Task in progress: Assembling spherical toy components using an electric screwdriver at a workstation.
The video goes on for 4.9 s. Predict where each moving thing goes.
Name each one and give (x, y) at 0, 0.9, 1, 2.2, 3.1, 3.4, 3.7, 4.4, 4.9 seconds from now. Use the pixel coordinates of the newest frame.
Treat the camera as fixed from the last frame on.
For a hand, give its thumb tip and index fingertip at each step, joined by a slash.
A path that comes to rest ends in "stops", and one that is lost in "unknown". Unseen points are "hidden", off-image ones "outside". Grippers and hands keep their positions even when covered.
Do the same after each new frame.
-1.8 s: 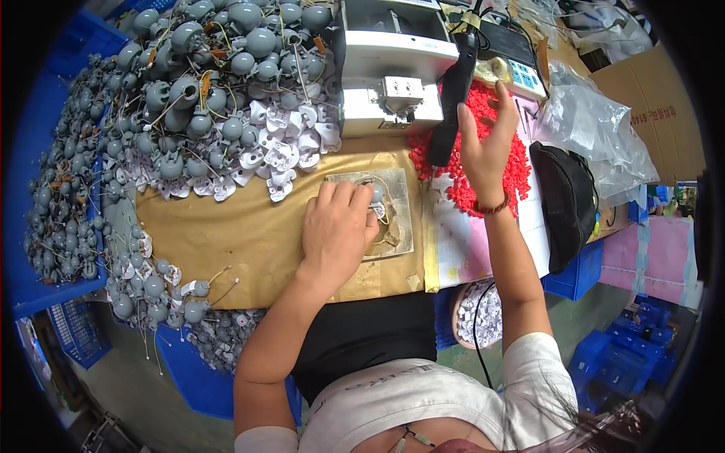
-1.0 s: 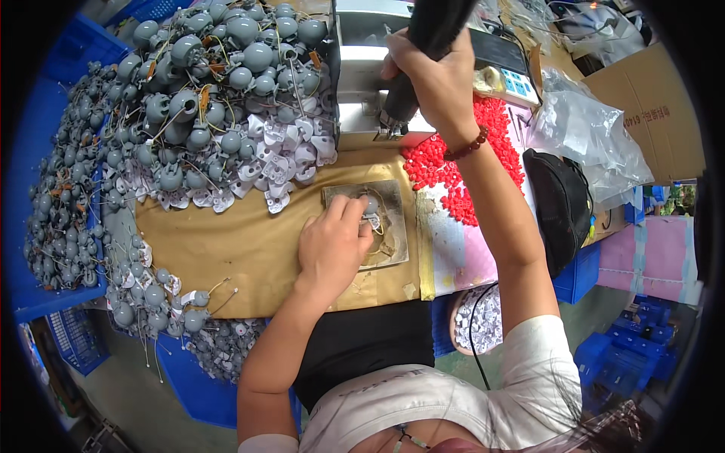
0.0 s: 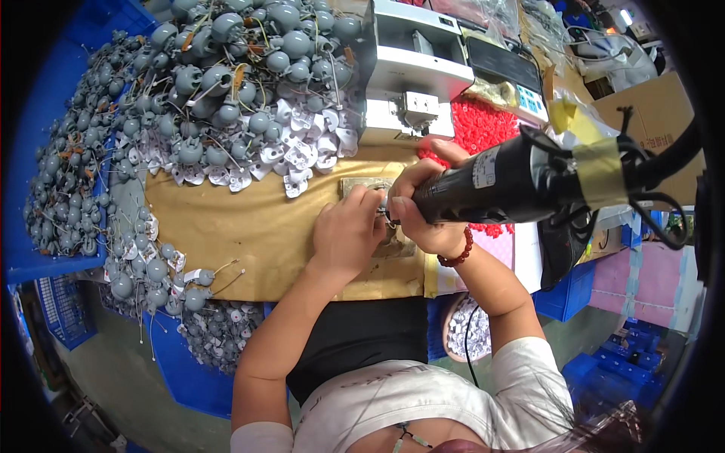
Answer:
black electric screwdriver: (493, 186) (467, 120) stops
grey ball toy with cords: (379, 212) (381, 207) (384, 207) (385, 211) (260, 246) (194, 263) (313, 286) (379, 272) (380, 270)
left hand: (377, 219)/(381, 200) (377, 218)/(373, 196) (377, 218)/(374, 197) (381, 218)/(387, 199) (258, 235)/(253, 213) (196, 254)/(191, 233) (305, 281)/(307, 249) (375, 273)/(370, 245) (375, 273)/(372, 246)
right hand: (390, 201)/(425, 133) (449, 166)/(462, 146) (435, 179)/(443, 158) (408, 152)/(402, 158) (465, 181)/(463, 172) (473, 181)/(473, 172) (403, 216)/(384, 199) (380, 189)/(358, 186) (383, 189)/(359, 185)

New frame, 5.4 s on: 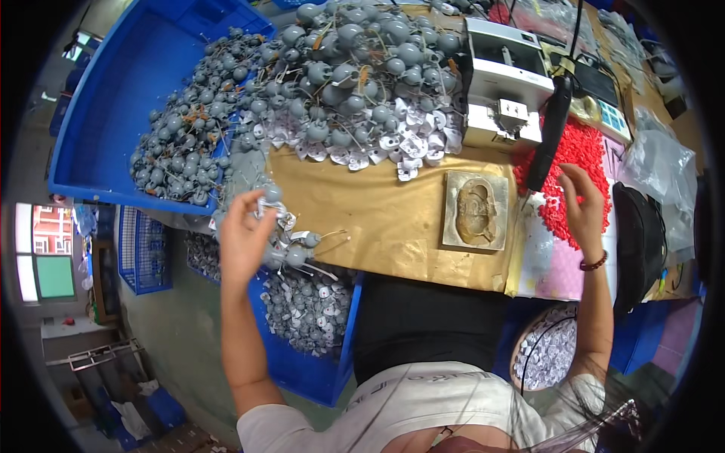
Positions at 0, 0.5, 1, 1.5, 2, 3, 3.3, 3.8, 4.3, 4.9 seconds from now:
small white plastic plate: hidden hidden (407, 204) (485, 214) (485, 207) (484, 201) (484, 201) (484, 201) (473, 203) (474, 204)
grey ball toy with cords: hidden hidden hidden hidden hidden hidden (428, 72) (437, 267) (455, 234) (438, 208)
left hand: (274, 214)/(265, 196) (386, 203)/(384, 180) (398, 221)/(401, 206) (474, 235)/(471, 222) (470, 221)/(472, 210) (436, 54)/(443, 46) (416, 36)/(433, 21) (468, 221)/(479, 208) (461, 253)/(464, 241) (457, 232)/(471, 207)
right hand: (562, 180)/(561, 165) (576, 187)/(574, 179) (581, 187)/(583, 182) (509, 218)/(513, 211) (490, 221)/(495, 215) (493, 216)/(494, 192) (523, 172)/(523, 148) (491, 223)/(481, 203) (486, 224)/(478, 208) (489, 235)/(481, 215)

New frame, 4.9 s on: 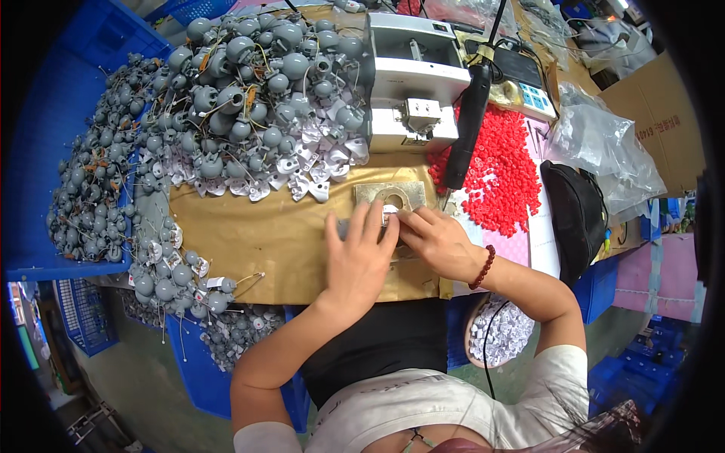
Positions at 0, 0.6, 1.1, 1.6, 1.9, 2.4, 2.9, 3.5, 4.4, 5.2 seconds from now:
black electric screwdriver: (469, 125) (469, 125) (469, 125) (469, 125) (469, 125) (548, 118) (453, 51) (483, 136) (502, 117) (471, 118)
grey ball toy with cords: (351, 228) (447, 209) (420, 204) (395, 204) (396, 211) (393, 207) (395, 209) (391, 208) (395, 205) (398, 209)
left hand: (376, 248)/(387, 221) (380, 243)/(392, 220) (386, 245)/(389, 223) (382, 240)/(386, 224) (390, 223)/(392, 201) (389, 225)/(389, 202) (391, 224)/(389, 202) (391, 225)/(389, 202) (393, 220)/(383, 201) (394, 227)/(394, 203)
right hand: (412, 245)/(399, 226) (443, 215)/(447, 202) (425, 215)/(420, 190) (399, 216)/(394, 183) (416, 190)/(422, 156) (479, 105)/(507, 87) (407, 71)/(424, 57) (401, 183)/(422, 117) (462, 129)/(476, 113) (410, 158)/(403, 168)

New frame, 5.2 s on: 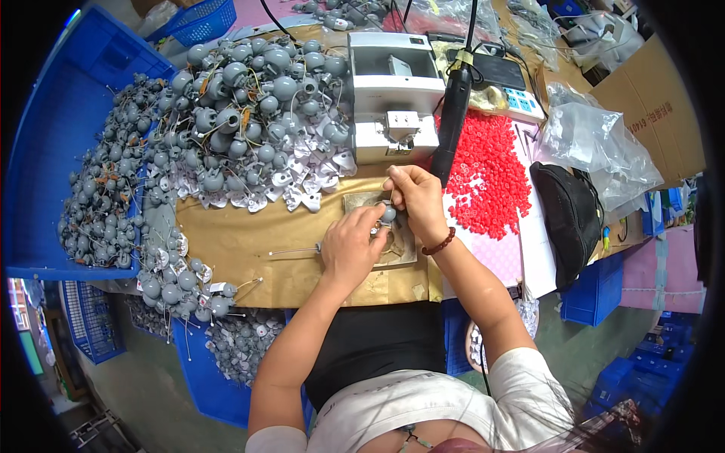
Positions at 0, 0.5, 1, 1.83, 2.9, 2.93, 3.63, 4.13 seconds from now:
grey ball toy with cords: (386, 215) (385, 214) (150, 255) hidden hidden hidden hidden hidden
small white plastic plate: hidden hidden hidden (303, 255) (373, 222) stops
grey ball toy with cords: (336, 133) (336, 133) (336, 133) (336, 133) (327, 124) (327, 124) (285, 184) (303, 199)
grey ball toy with cords: hidden hidden hidden hidden hidden hidden (325, 185) (348, 186)
left hand: (383, 232)/(382, 210) (378, 234)/(375, 208) (156, 268)/(142, 248) (303, 267)/(305, 247) (337, 149)/(340, 116) (337, 147)/(338, 114) (292, 198)/(283, 165) (308, 217)/(308, 184)
right hand: (396, 167)/(390, 177) (424, 178)/(421, 169) (457, 205)/(452, 198) (457, 201)/(456, 193) (384, 232)/(385, 225) (383, 233)/(383, 226) (389, 227)/(388, 203) (365, 226)/(353, 189)

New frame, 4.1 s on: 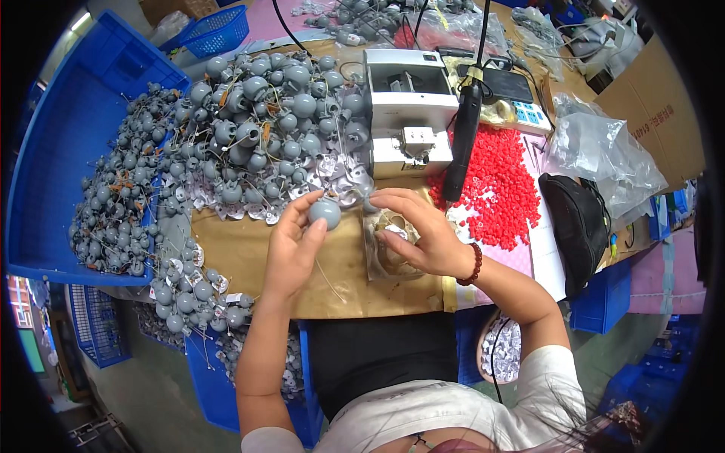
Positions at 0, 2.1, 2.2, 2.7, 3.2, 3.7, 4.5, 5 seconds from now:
grey ball toy with cords: (324, 213) (402, 232) (402, 232) (399, 228) (396, 228) (396, 227) (385, 238) (386, 234)
left hand: (329, 231)/(328, 198) (383, 260)/(392, 238) (384, 260)/(392, 237) (384, 259)/(391, 238) (387, 257)/(391, 243) (388, 237)/(388, 223) (372, 204)/(378, 197) (355, 223)/(365, 187)
right hand: (384, 239)/(372, 203) (445, 240)/(440, 222) (443, 237)/(441, 219) (433, 201)/(428, 195) (406, 232)/(410, 223) (401, 235)/(413, 210) (402, 238)/(402, 220) (401, 234)/(405, 206)

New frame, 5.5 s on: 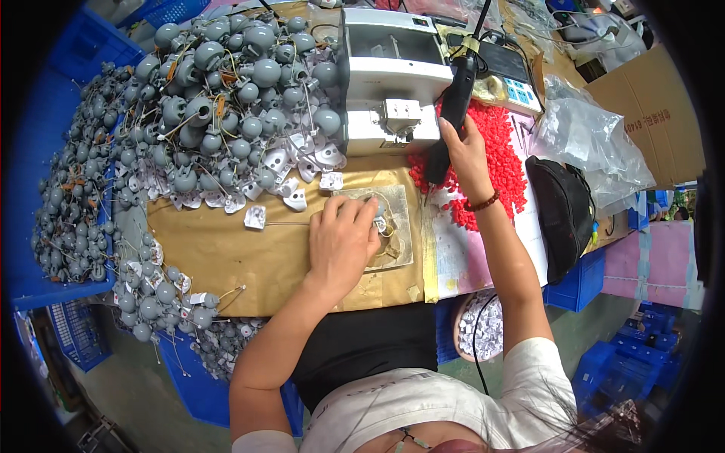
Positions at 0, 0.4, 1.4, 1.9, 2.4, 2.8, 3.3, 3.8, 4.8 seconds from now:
black electric screwdriver: (453, 119) (514, 50) (435, 42) (470, 127) (481, 175) (479, 197) (492, 134) (543, 114) (451, 129)
right hand: (438, 123)/(447, 112) (427, 53)/(448, 42) (390, 50)/(408, 39) (381, 192)/(409, 138) (374, 211)/(399, 141) (378, 217)/(391, 181) (421, 145)/(475, 95) (459, 90)/(512, 50) (396, 210)/(397, 189)

